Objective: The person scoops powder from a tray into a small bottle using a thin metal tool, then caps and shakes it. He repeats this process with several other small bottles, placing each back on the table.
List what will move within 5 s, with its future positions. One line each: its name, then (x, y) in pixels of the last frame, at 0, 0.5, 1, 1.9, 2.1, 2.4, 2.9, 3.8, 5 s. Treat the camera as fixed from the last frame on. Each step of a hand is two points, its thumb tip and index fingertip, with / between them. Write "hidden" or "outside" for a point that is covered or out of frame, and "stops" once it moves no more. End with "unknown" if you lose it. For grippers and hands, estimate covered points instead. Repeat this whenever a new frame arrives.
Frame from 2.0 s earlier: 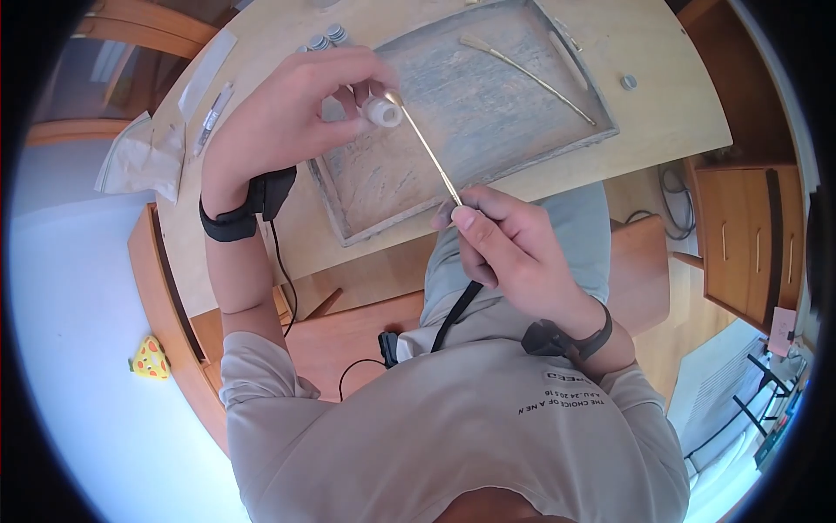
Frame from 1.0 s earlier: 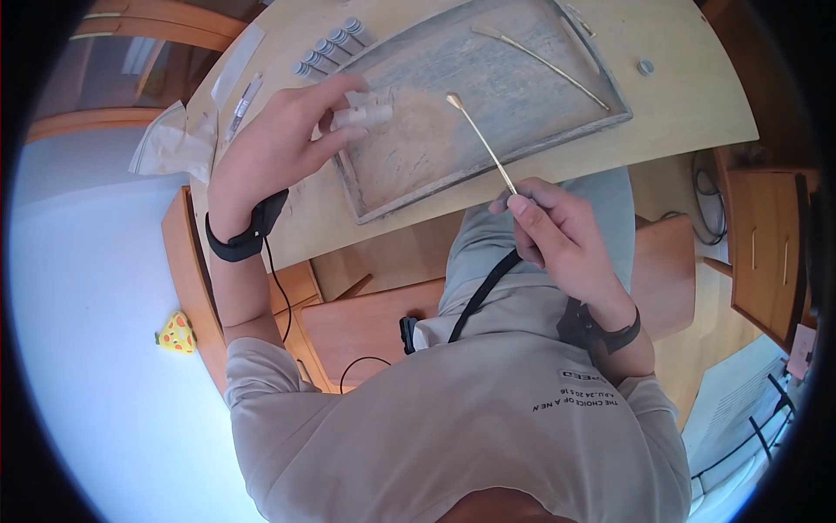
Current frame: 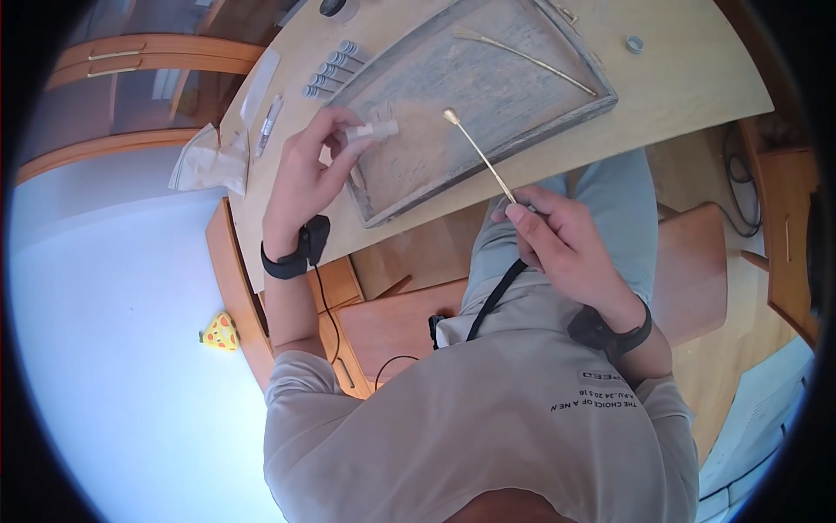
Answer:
thin gold metal spoon: (482, 158) (464, 164) (457, 173) (464, 176) (463, 178) (457, 176) (445, 186) (448, 184) (578, 110)
small clear glass bottle: (372, 132) (354, 144) (370, 136) (372, 135) (371, 139) (367, 136) (360, 137) (282, 121) hidden
left hand: (366, 142)/(358, 120) (360, 162)/(348, 145) (356, 150)/(360, 122) (370, 146)/(357, 130) (369, 150)/(357, 132) (361, 151)/(346, 137) (358, 153)/(351, 123) (293, 133)/(284, 117) (315, 101)/(307, 90)
right hand: (513, 210)/(503, 225) (492, 212)/(488, 230) (488, 222)/(484, 235) (495, 220)/(488, 231) (494, 220)/(486, 231) (489, 219)/(481, 230) (474, 226)/(470, 234) (477, 230)/(474, 231) (598, 157)/(602, 159)

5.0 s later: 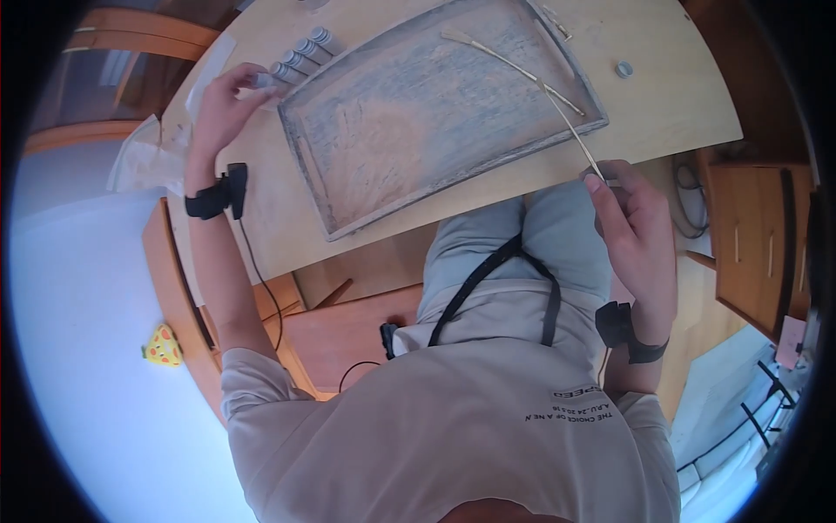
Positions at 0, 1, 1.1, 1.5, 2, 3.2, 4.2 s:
thin gold metal spoon: (573, 131) (525, 76) (504, 84) (504, 84) (504, 84) (504, 84) (531, 75)
small clear glass bottle: (272, 86) (353, 116) (349, 119) (323, 117) (308, 120) (301, 139) (307, 130)
small silver screw cap: (263, 81) (395, 104) (391, 107) (365, 101) (363, 102) (631, 64) hidden
left hand: (271, 92)/(263, 79) (368, 127)/(382, 88) (365, 129)/(379, 90) (337, 123)/(346, 86) (328, 126)/(338, 109) (327, 141)/(322, 114) (328, 130)/(329, 102)
right hand: (592, 180)/(591, 181) (556, 100)/(590, 101) (452, 103)/(488, 101) (362, 99)/(395, 109) (355, 120)/(369, 95) (626, 72)/(636, 51) (604, 115)/(608, 99)

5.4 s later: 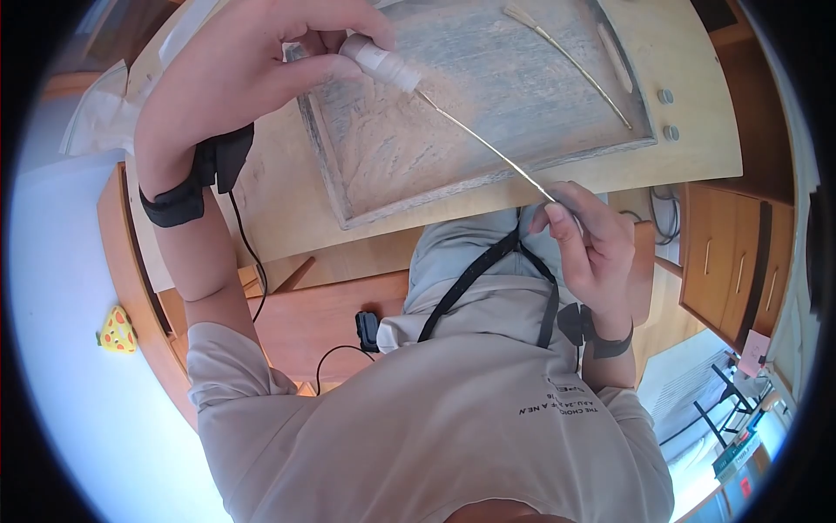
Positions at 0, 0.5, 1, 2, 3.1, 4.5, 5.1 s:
thin gold metal spoon: (486, 144) (475, 135) (462, 117) (478, 130) (504, 126) (486, 113) (474, 125)
small clear glass bottle: (381, 64) (388, 71) (384, 63) (379, 64) (387, 72) (406, 72) (405, 73)
left hand: (346, 76)/(381, 40) (349, 84)/(384, 53) (347, 79)/(379, 43) (350, 73)/(386, 46) (375, 81)/(391, 45) (400, 92)/(411, 50) (396, 93)/(400, 54)
right hand: (549, 210)/(543, 193) (528, 192)/(530, 167) (500, 166)/(516, 152) (550, 161)/(527, 202) (555, 182)/(545, 199) (486, 184)/(467, 212) (487, 190)/(471, 219)

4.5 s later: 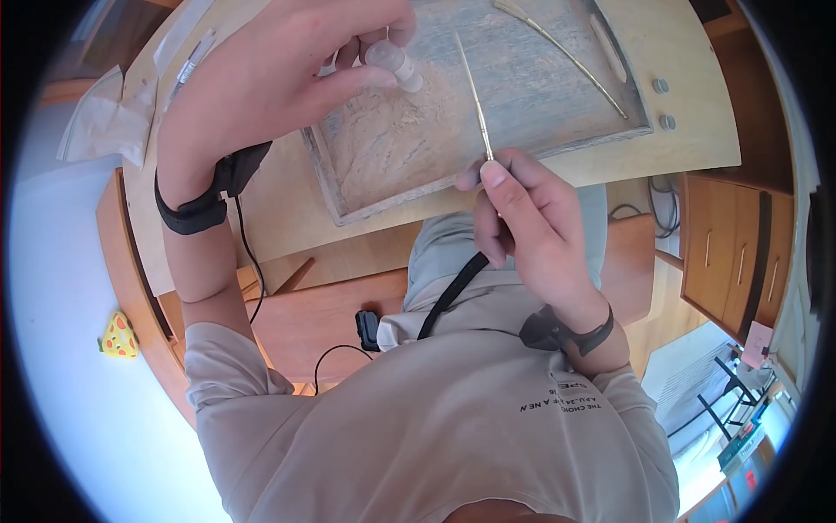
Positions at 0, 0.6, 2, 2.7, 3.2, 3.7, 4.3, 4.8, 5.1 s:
thin gold metal spoon: (477, 105) (465, 117) (472, 110) (455, 115) (469, 98) (457, 111) (453, 121) (494, 87) (461, 109)
small clear glass bottle: (395, 65) (393, 66) (367, 67) (397, 68) (397, 66) (394, 68) (394, 76) (398, 54) (398, 53)
left hand: (389, 86)/(399, 43) (385, 86)/(388, 48) (337, 61)/(358, 45) (377, 77)/(403, 63) (384, 78)/(410, 57) (400, 80)/(413, 54) (403, 70)/(386, 45) (390, 69)/(398, 42) (384, 70)/(399, 40)
right hand: (478, 175)/(461, 204) (480, 181)/(465, 212) (511, 178)/(492, 203) (492, 171)/(472, 195) (485, 174)/(467, 200) (489, 174)/(470, 203) (498, 172)/(479, 202) (500, 172)/(483, 202) (496, 175)/(472, 199)

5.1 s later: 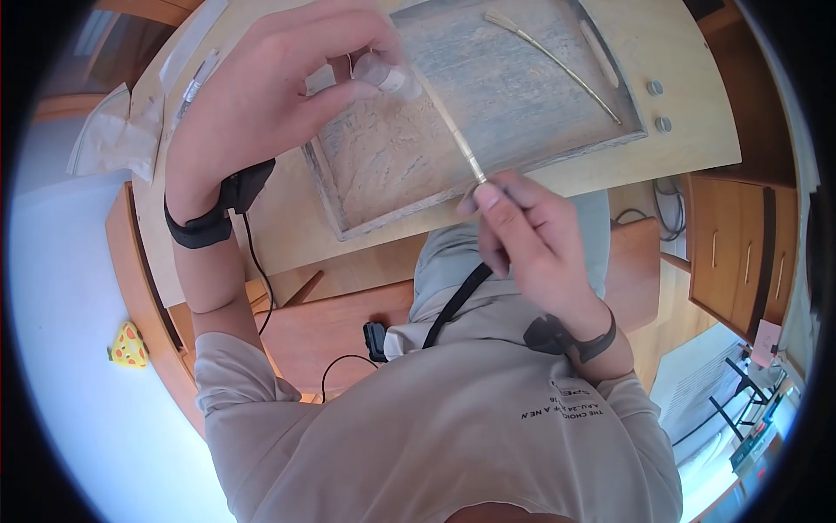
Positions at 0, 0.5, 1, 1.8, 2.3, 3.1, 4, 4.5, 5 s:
thin gold metal spoon: (451, 126) (452, 135) (467, 105) (459, 117) (436, 128) (436, 127) (437, 129) (483, 112) (481, 103)
left hand: (375, 92)/(386, 64) (373, 97)/(369, 71) (358, 91)/(365, 70) (380, 96)/(423, 31) (386, 95)/(413, 49) (388, 94)/(395, 68) (393, 93)/(400, 66) unknown
right hand: (487, 188)/(465, 212) (454, 212)/(456, 226) (478, 192)/(472, 208) (475, 195)/(470, 213) (468, 194)/(456, 219) (468, 194)/(459, 221) (469, 200)/(456, 219) (483, 193)/(475, 213) (480, 190)/(464, 216)

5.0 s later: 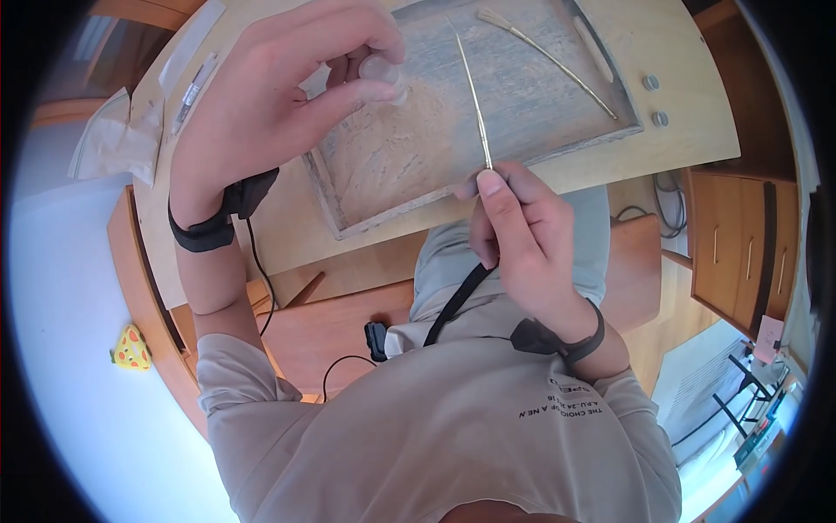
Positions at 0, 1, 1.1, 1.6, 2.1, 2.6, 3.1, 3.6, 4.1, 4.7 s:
thin gold metal spoon: (474, 101) (429, 126) (472, 105) (469, 108) (427, 124) (450, 115) (472, 100) (427, 125) (434, 120) (428, 131)
right hand: (474, 187)/(460, 213) (462, 188)/(451, 214) (471, 182)/(456, 207) (462, 190)/(454, 215) (458, 190)/(450, 213) (468, 183)/(462, 209) (465, 185)/(459, 210) (457, 190)/(452, 212) (461, 193)/(456, 215) (456, 197)/(451, 218)

